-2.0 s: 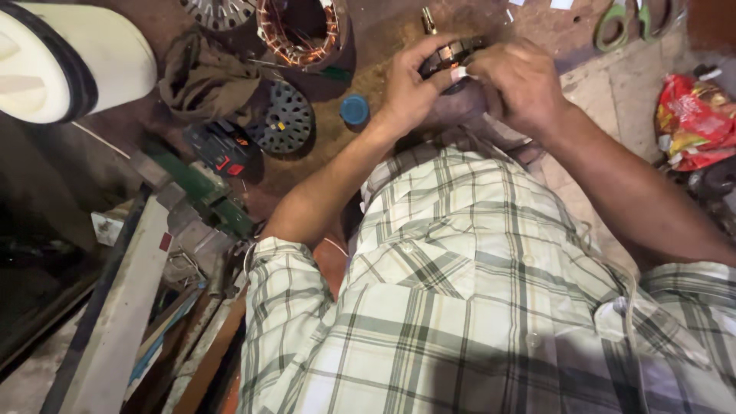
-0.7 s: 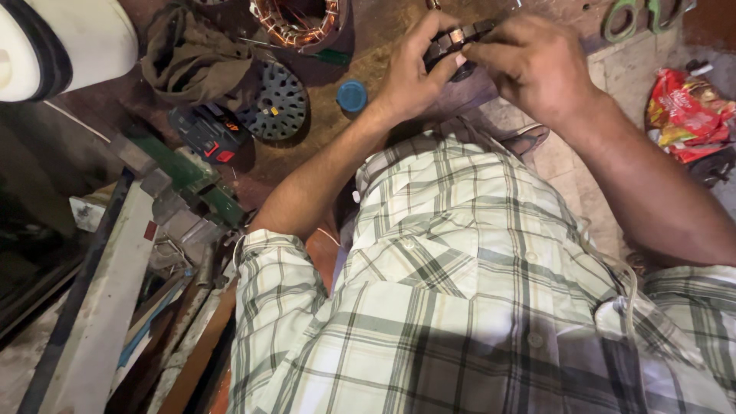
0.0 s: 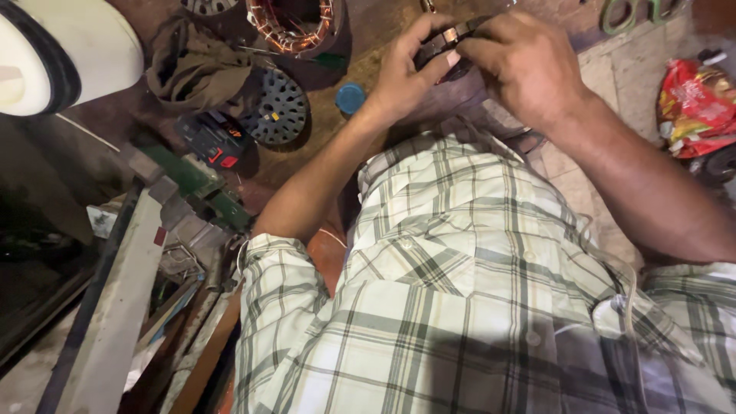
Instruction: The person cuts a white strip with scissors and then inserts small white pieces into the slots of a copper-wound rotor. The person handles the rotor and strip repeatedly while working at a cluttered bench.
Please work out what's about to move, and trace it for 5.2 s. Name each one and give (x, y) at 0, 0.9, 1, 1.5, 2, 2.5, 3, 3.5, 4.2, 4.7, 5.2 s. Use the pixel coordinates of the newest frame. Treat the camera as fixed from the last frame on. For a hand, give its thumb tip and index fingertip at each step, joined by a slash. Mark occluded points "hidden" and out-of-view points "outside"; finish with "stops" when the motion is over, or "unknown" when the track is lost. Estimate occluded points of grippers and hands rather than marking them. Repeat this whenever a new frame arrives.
copper-wound rotor with shaft: (449, 45) (461, 87) (460, 86) (449, 40) (449, 37) (454, 37) (445, 41) (429, 41) (428, 45) stops
small white paper piece: hidden (513, 13) (513, 13) (510, 16) (507, 20) (504, 23) (477, 37) (446, 54) (447, 46) stops
left hand: (453, 58)/(452, 29) (461, 108)/(452, 79) (464, 107)/(453, 76) (445, 52)/(445, 15) (443, 50)/(444, 13) (444, 52)/(440, 13) (446, 55)/(439, 15) (438, 58)/(435, 20) (436, 57)/(435, 24) (439, 52)/(431, 33) (438, 55)/(430, 35)
right hand: (489, 72)/(467, 50) (483, 94)/(483, 68) (484, 91)/(482, 65) (467, 43)/(468, 32) (465, 36)/(475, 7) (509, 36)/(516, 10) (521, 6)/outside (464, 54)/(459, 54) (463, 56)/(457, 50) (470, 57)/(462, 48) (475, 58)/(461, 53)

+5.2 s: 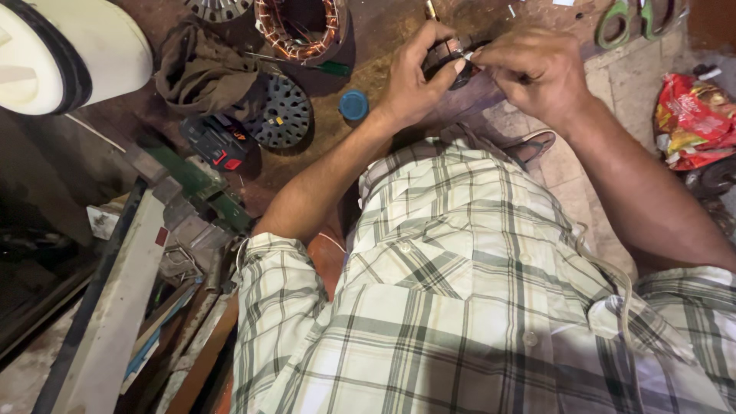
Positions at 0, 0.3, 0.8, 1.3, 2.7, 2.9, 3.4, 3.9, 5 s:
copper-wound rotor with shaft: (450, 58) (449, 56) (450, 54) (456, 48) (468, 51) (468, 69) (472, 109) (469, 118) (476, 61)
left hand: (458, 63)/(451, 43) (460, 62)/(453, 41) (462, 64)/(463, 36) (462, 63)/(459, 36) (467, 72)/(468, 29) (461, 90)/(468, 48) (445, 127)/(471, 103) (443, 126)/(468, 109) (471, 77)/(466, 33)
right hand: (495, 67)/(482, 62) (493, 75)/(476, 60) (490, 67)/(474, 56) (491, 73)/(475, 47) (487, 50)/(482, 27) (485, 78)/(484, 46) (494, 113)/(487, 104) (501, 132)/(480, 114) (547, 47)/(549, 38)

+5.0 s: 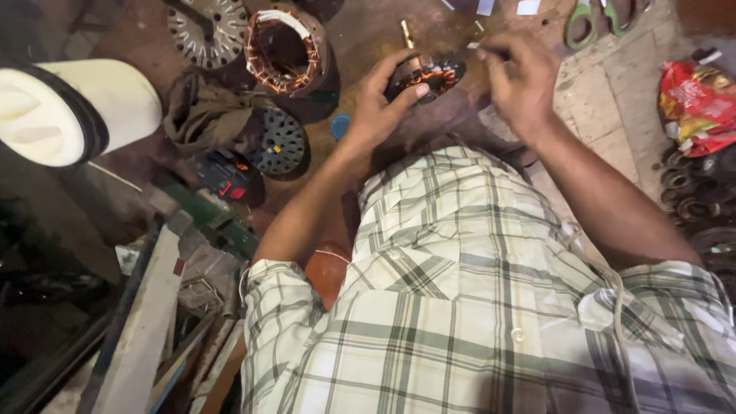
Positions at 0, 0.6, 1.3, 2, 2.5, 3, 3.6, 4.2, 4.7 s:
copper-wound rotor with shaft: (425, 76) (414, 73) (416, 80) (416, 82) (415, 79) (412, 81) (414, 81) (434, 107) (431, 99)
small white paper piece: (474, 45) (414, 92) (424, 77) (422, 80) hidden hidden hidden hidden hidden
left hand: (424, 90)/(412, 53) (423, 87)/(416, 55) (422, 84)/(415, 66) (425, 84)/(414, 68) (425, 82)/(416, 65) (421, 88)/(414, 56) (424, 80)/(422, 60) (432, 130)/(428, 101) (429, 113)/(423, 83)
right hand: (485, 55)/(484, 47) (438, 88)/(432, 87) (455, 80)/(443, 76) (453, 84)/(441, 77) (453, 96)/(435, 80) (453, 99)/(424, 74) (455, 99)/(435, 70) (461, 116)/(456, 86) (446, 106)/(446, 75)

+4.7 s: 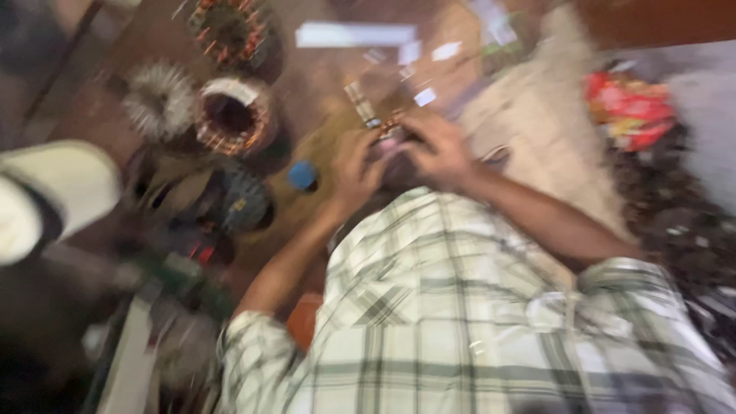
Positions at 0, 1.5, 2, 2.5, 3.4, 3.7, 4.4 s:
copper-wound rotor with shaft: (391, 140) (388, 147) (384, 129) (383, 121) (371, 121) stops
small white paper piece: (424, 97) (424, 97) (424, 97) (427, 107) (376, 124) (366, 129) (364, 126)
left hand: (391, 152)/(381, 128) (394, 164)/(388, 144) (392, 144)/(381, 117) (384, 131)/(374, 105) (381, 135)/(371, 108) (379, 135)/(369, 108) (376, 128)/(366, 115)
right hand: (405, 145)/(400, 118) (410, 151)/(397, 129) (403, 134)/(392, 108) (437, 111)/(441, 100) (405, 127)/(397, 121) (401, 126)/(390, 123) (406, 130)/(389, 126)

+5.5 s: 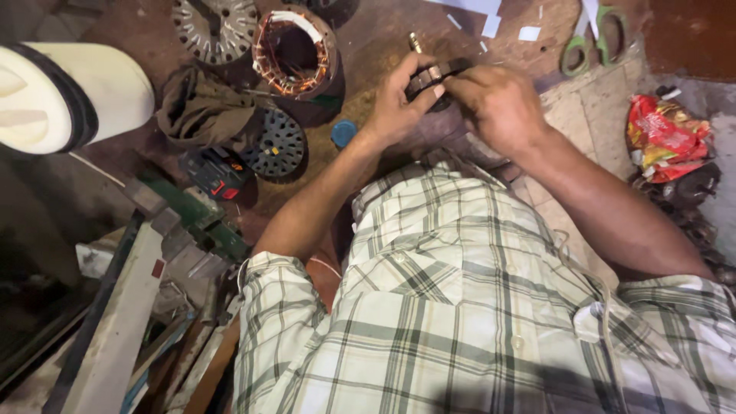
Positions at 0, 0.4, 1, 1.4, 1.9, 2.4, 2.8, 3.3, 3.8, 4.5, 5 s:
copper-wound rotor with shaft: (434, 78) (433, 76) (425, 81) (421, 84) (431, 76) (441, 80) (447, 82) (455, 82) (456, 85) (445, 82) (427, 85)
small white paper piece: hidden hidden hidden hidden hidden (479, 68) (480, 68) (487, 65) (487, 68) (476, 82) (452, 86)
left hand: (439, 90)/(434, 69) (435, 89)/(432, 69) (432, 84)/(431, 62) (435, 85)/(431, 63) (434, 77)/(430, 46) (453, 63)/(455, 61) (463, 65)/(462, 65) (468, 69)/(472, 69) (465, 76)/(468, 64) (457, 89)/(443, 64) (430, 100)/(429, 61)
right hand: (469, 110)/(450, 83) (472, 105)/(451, 82) (461, 93)/(444, 80) (464, 91)/(442, 72) (451, 95)/(464, 81) (468, 63)/(465, 49) (466, 68)/(462, 59) (469, 64)/(460, 56) (469, 67)/(466, 55) (475, 87)/(477, 69) (463, 98)/(457, 91)

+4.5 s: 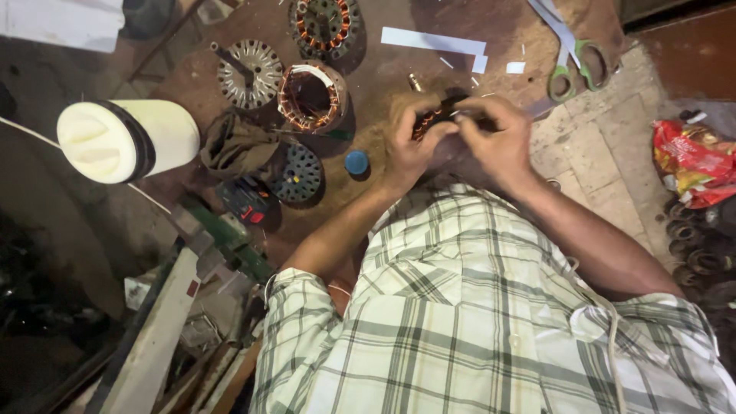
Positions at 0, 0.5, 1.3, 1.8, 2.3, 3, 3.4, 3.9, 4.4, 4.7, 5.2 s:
copper-wound rotor with shaft: (436, 117) (424, 122) (426, 117) (427, 117) (441, 142) (441, 148) (440, 126) (434, 120) (436, 119) (429, 123) (421, 117)
small white paper piece: (457, 115) (441, 119) (441, 116) hidden hidden hidden hidden hidden hidden hidden hidden
small white paper piece: hidden (481, 103) (481, 103) (481, 103) (481, 103) (481, 103) (481, 103) (475, 108) (467, 112) (463, 115) hidden
left hand: (447, 123)/(432, 103) (428, 134)/(425, 102) (435, 123)/(429, 105) (437, 123)/(431, 102) (443, 157)/(440, 131) (449, 163)/(438, 138) (440, 141)/(440, 111) (436, 128)/(429, 99) (436, 133)/(430, 104) stops
right hand: (464, 120)/(463, 105) (455, 130)/(448, 124) (460, 126)/(444, 116) (453, 125)/(443, 110) (460, 149)/(458, 113) (460, 156)/(453, 131) (455, 131)/(447, 110) (455, 114)/(457, 83) (486, 111)/(489, 101) (467, 118)/(463, 107) (445, 133)/(436, 127)

